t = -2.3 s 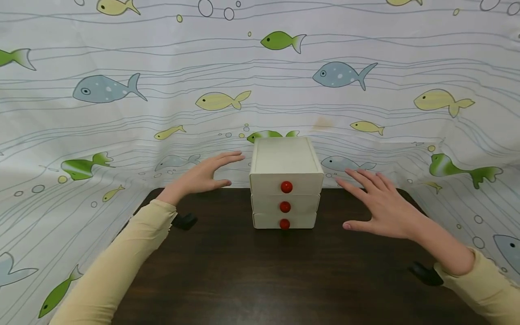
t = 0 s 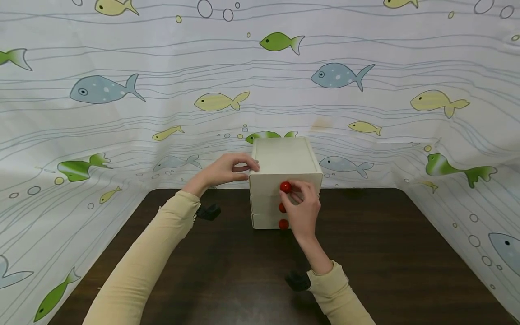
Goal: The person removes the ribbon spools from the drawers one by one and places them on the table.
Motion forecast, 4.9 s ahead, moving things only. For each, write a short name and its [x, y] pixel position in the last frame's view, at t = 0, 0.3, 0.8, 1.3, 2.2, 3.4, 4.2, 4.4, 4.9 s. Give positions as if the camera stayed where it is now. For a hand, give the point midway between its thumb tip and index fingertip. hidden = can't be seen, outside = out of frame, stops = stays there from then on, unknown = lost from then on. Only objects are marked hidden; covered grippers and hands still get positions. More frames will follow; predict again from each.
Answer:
cream drawer with red knob: [285, 184] [285, 184] [285, 184] [285, 189] [287, 209] [290, 233] stops
right hand: [280, 187] [279, 186] [279, 186] [279, 192] [280, 215] [286, 243] [305, 226] [307, 207] [279, 190]

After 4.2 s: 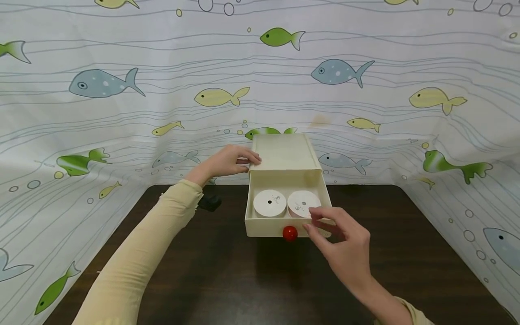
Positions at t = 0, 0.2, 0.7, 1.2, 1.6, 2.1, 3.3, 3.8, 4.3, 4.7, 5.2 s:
white ribbon spool: [270, 203] [270, 203] [270, 203] [270, 203] [270, 203] [269, 204] [270, 187] [266, 186] [263, 183] [268, 177] [289, 163]
right hand: [304, 221] [307, 201] [279, 185] [261, 198] [258, 211] [259, 213] [259, 195] [256, 190] [252, 185] [257, 183] [277, 169]

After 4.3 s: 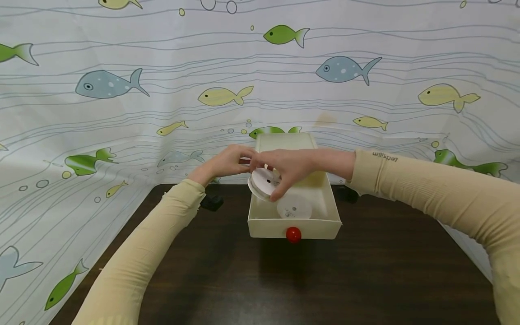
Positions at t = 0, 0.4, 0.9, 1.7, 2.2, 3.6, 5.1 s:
white ribbon spool: [265, 184] [271, 177] [291, 164] [325, 142] [341, 146] [348, 190] [345, 206]
right hand: [255, 185] [259, 184] [280, 169] [315, 146] [331, 148] [341, 191] [340, 208]

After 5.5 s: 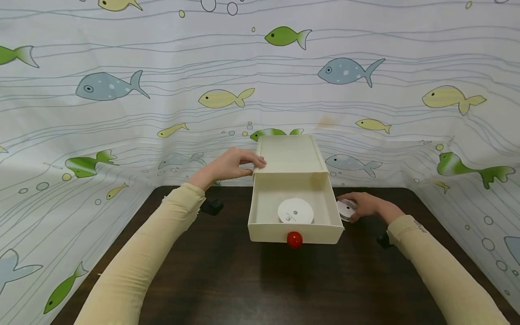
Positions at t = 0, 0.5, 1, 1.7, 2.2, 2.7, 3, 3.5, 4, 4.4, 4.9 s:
pink ribbon spool: [295, 212] [295, 212] [295, 212] [295, 212] [295, 212] [295, 212] [276, 208] [276, 210] [276, 205] [282, 189] [311, 160]
right hand: [341, 211] [343, 188] [329, 158] [286, 183] [286, 218] [279, 222] [268, 215] [268, 221] [270, 213] [274, 195] [304, 166]

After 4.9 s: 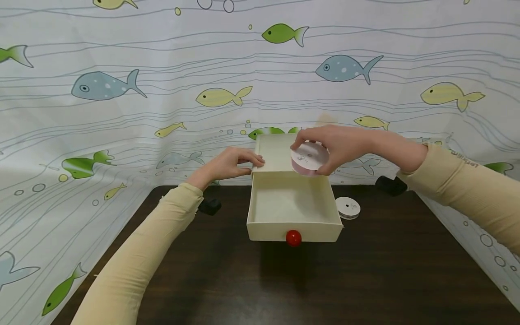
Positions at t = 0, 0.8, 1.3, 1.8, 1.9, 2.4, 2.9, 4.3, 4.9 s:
pink ribbon spool: [309, 158] [366, 141] [371, 164] [373, 188] [373, 193] [372, 203] [372, 207] stops
right hand: [302, 165] [358, 144] [365, 166] [367, 189] [368, 193] [369, 203] [369, 207] [367, 203] [355, 184]

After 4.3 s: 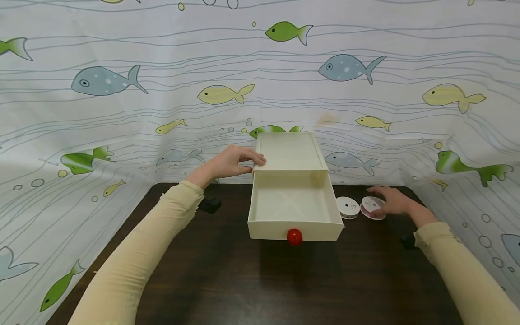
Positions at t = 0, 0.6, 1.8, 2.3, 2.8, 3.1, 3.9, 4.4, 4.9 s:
cream drawer with red knob: [295, 231] [295, 231] [295, 231] [295, 231] [294, 231] [294, 229] [293, 212] [291, 199] [290, 187]
right hand: [367, 203] [356, 184] [321, 218] [300, 247] [294, 247] [295, 243] [293, 223] [291, 208] [288, 194]

